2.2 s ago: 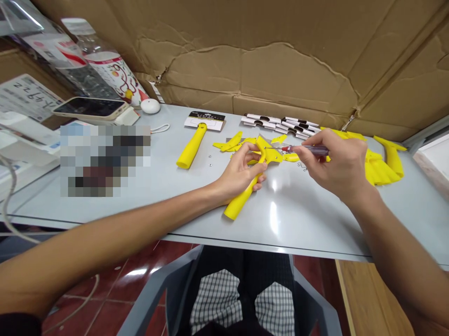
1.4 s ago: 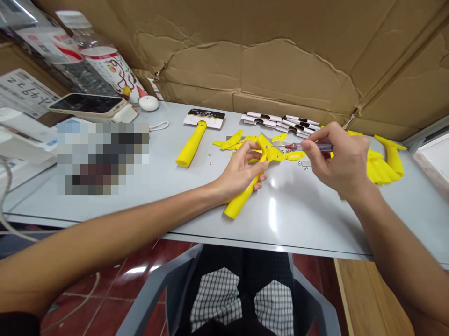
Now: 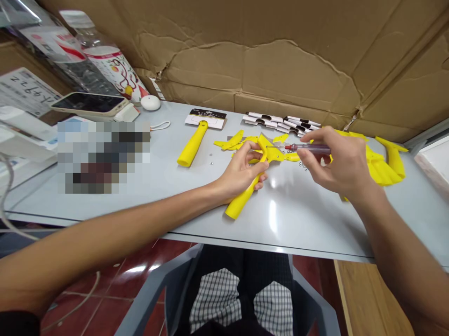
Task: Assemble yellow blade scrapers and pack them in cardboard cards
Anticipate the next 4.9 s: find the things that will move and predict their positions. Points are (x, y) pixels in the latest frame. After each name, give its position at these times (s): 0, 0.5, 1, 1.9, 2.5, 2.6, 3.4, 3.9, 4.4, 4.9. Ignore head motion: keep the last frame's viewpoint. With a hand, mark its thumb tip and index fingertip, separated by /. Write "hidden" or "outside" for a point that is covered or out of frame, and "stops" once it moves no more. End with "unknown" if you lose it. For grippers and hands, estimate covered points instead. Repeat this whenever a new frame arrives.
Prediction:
right hand: (298, 152)/(302, 146) (299, 149)/(301, 150) (297, 151)/(301, 147) (294, 152)/(303, 150) (295, 148)/(307, 154) (295, 147)/(307, 155) (299, 143)/(307, 147) (294, 154)/(296, 151) (294, 148)/(300, 153) (297, 153)/(294, 158)

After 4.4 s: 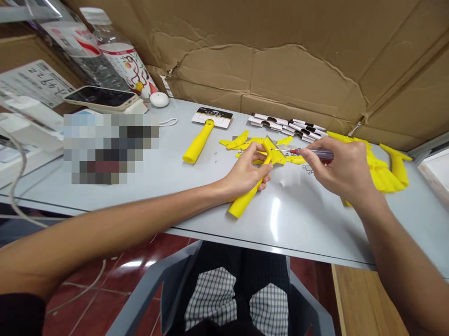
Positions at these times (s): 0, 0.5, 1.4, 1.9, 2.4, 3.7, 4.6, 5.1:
yellow scraper with blade fitted: (255, 181) (255, 181) (255, 182) (255, 182) (255, 181) (255, 170) (271, 170) (283, 161)
small purple-handled screwdriver: (309, 153) (309, 153) (309, 154) (309, 156) (305, 162) (309, 162) (317, 171) (317, 171)
left hand: (277, 166)/(266, 154) (278, 167)/(267, 155) (278, 167)/(266, 156) (277, 167)/(266, 156) (279, 165)/(267, 153) (273, 156)/(265, 138) (277, 158)/(263, 149) (256, 124)/(256, 121)
right hand: (299, 151)/(304, 156) (302, 156)/(299, 161) (302, 157)/(306, 153) (299, 155)/(303, 159) (301, 164)/(297, 164) (309, 165)/(307, 162) (259, 186)/(275, 193) (268, 171)/(278, 167)

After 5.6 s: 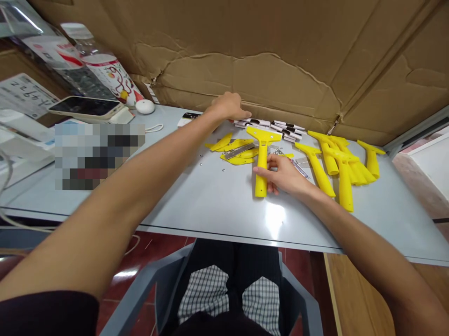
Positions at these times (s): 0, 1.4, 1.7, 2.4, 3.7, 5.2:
yellow scraper with blade fitted: (262, 160) (270, 151) (272, 151) (276, 148) (280, 142) (261, 164)
black and white cardboard card: (242, 122) (239, 117) (240, 138) (244, 145) (258, 161) (261, 172)
left hand: (249, 121)/(243, 114) (227, 120)/(216, 130) (234, 137)/(227, 137) (239, 135)/(237, 148) (249, 152)/(247, 166) (251, 164)/(256, 156)
right hand: (249, 170)/(261, 168) (266, 156)/(269, 144) (269, 154)/(273, 144) (272, 152)/(278, 141) (276, 138)/(285, 144) (268, 144)/(275, 149)

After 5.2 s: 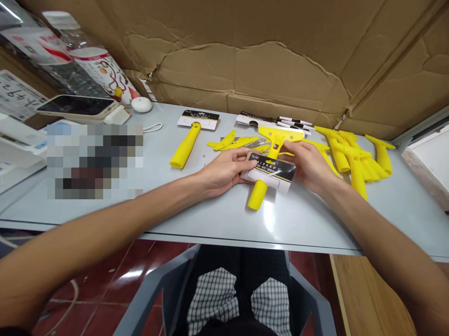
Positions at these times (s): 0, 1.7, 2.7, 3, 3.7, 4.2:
yellow scraper with blade fitted: (270, 163) (256, 174) (262, 178) (262, 168) (267, 172) (261, 184)
black and white cardboard card: (269, 172) (261, 157) (261, 151) (257, 141) (255, 143) (259, 154)
left hand: (259, 163)/(264, 155) (254, 151)/(251, 130) (248, 146)/(250, 138) (243, 140)/(242, 132) (245, 143)/(245, 133) (245, 151)/(251, 146)
right hand: (278, 141)/(284, 147) (284, 140)/(287, 135) (278, 150)/(281, 128) (273, 151)/(277, 135) (268, 160)/(276, 134) (275, 160)/(280, 145)

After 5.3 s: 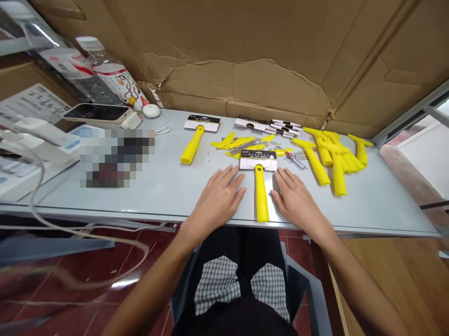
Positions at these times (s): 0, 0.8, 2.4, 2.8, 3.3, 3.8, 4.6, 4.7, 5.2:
yellow scraper with blade fitted: (260, 185) (260, 185) hidden (225, 176) (174, 156) (181, 143) (184, 141) (184, 140) (187, 138)
black and white cardboard card: (258, 161) (258, 161) hidden (232, 158) (177, 128) (189, 120) stops
left hand: (243, 189)/(243, 176) (257, 177)/(249, 167) unknown
right hand: (273, 190)/(273, 173) (273, 192)/(276, 173) (272, 192)/(275, 174) (272, 192)/(275, 174) (272, 192)/(275, 175) (272, 192)/(275, 175) (272, 194)/(271, 179) (287, 180)/(284, 171) (301, 154)/(312, 150)

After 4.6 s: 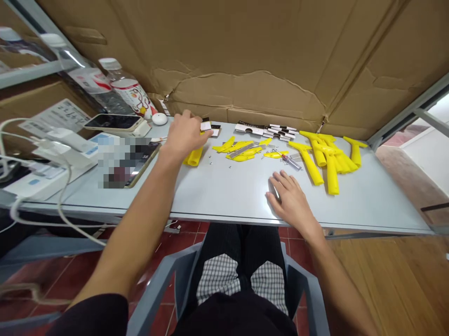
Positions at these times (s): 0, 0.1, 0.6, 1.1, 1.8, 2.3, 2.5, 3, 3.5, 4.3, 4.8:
small purple-handled screwdriver: (290, 161) (290, 161) (290, 161) (290, 161) (290, 161) (295, 155) (296, 156) (297, 157) (283, 155) stops
yellow scraper handle without blade: (309, 162) (309, 162) (312, 168) (282, 181) (258, 183) (264, 184) stops
flat metal blade: hidden hidden hidden (291, 162) (291, 162) (291, 162) (291, 162) (291, 162) (301, 142) stops
right hand: (269, 193)/(269, 180) (283, 180)/(280, 172) (298, 156)/(308, 153) (276, 171)/(272, 163) (287, 160)/(285, 159) (297, 156)/(292, 155) (302, 150)/(298, 150) (304, 154)/(296, 152) (302, 146)/(303, 149) (295, 143)/(299, 148) (294, 147)/(301, 150)

